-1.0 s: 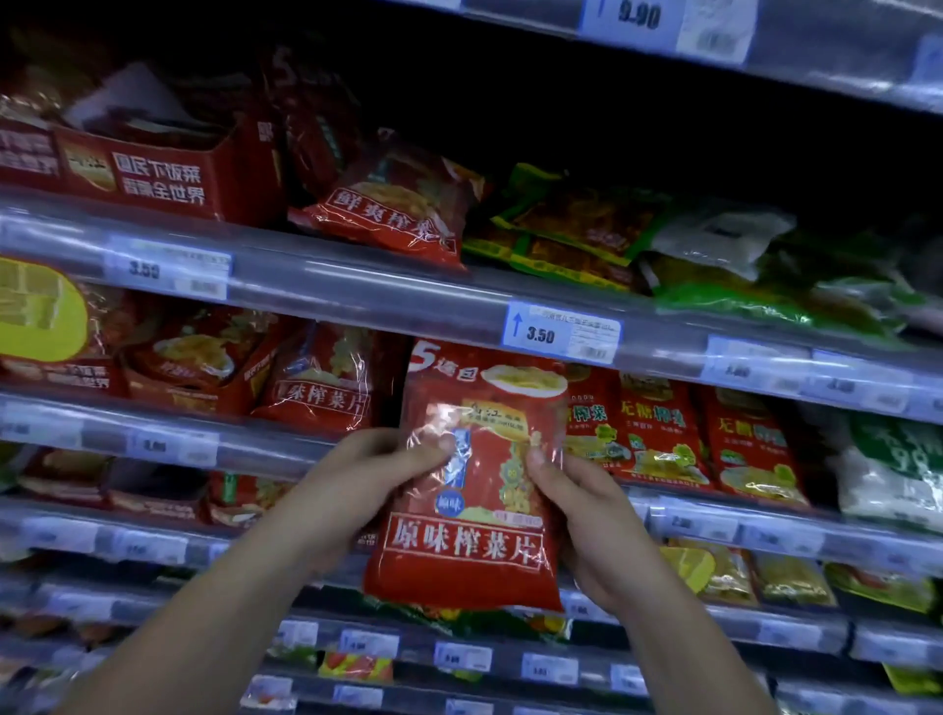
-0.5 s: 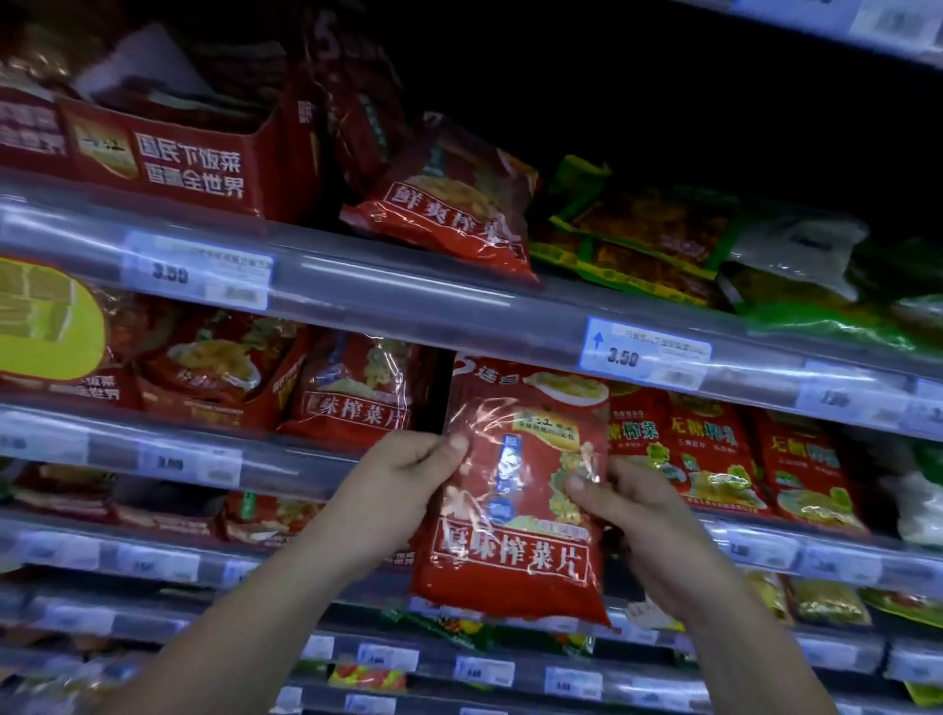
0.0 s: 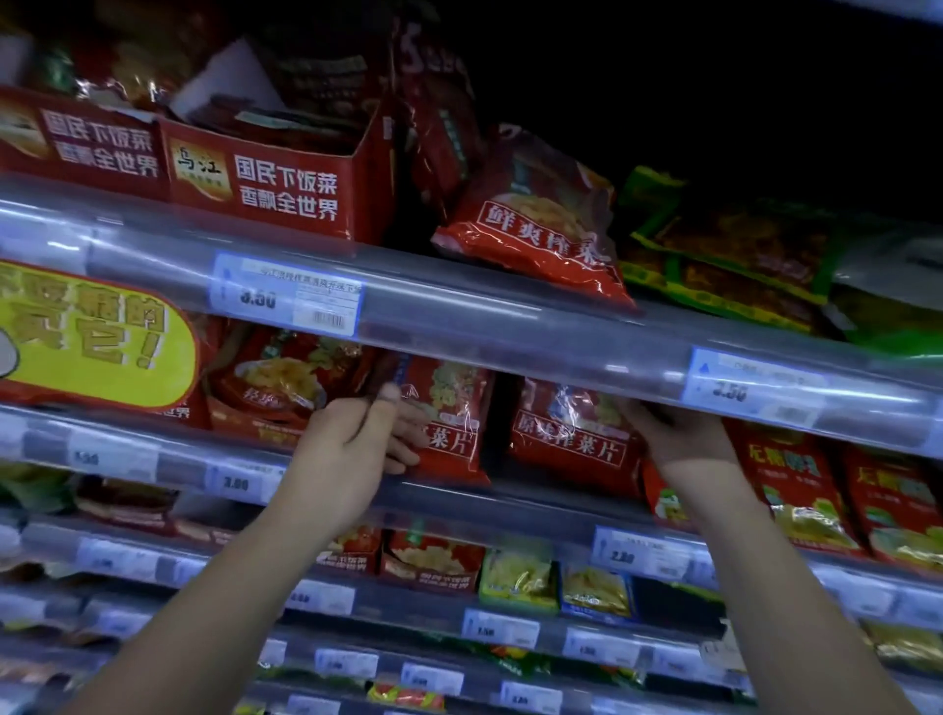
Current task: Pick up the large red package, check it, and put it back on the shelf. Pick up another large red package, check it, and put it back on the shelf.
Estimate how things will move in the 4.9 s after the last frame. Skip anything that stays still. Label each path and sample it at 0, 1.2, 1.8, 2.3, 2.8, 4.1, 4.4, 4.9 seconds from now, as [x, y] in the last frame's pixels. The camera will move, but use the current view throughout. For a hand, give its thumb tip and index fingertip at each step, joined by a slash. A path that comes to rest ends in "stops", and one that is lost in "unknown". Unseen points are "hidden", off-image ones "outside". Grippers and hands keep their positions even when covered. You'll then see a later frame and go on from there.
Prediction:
large red pickled mustard package: [578, 425] hidden hidden [598, 423] stops
large red pickled mustard package: [439, 410] [501, 428] [616, 593] [596, 665] [573, 653] [459, 426] [447, 398] [450, 410]
left hand: [387, 383]/[429, 420] [394, 423]/[400, 436] [592, 637]/[591, 553] [507, 468]/[531, 511] [421, 424]/[481, 501] [463, 437]/[429, 375] [427, 393]/[390, 359] [423, 439]/[394, 353]
right hand: [616, 400]/[626, 385] [542, 393]/[546, 379] [659, 538]/[622, 520] [627, 539]/[595, 545] [631, 507]/[586, 525] [466, 427]/[491, 397] [458, 379]/[489, 357] [481, 418]/[506, 387]

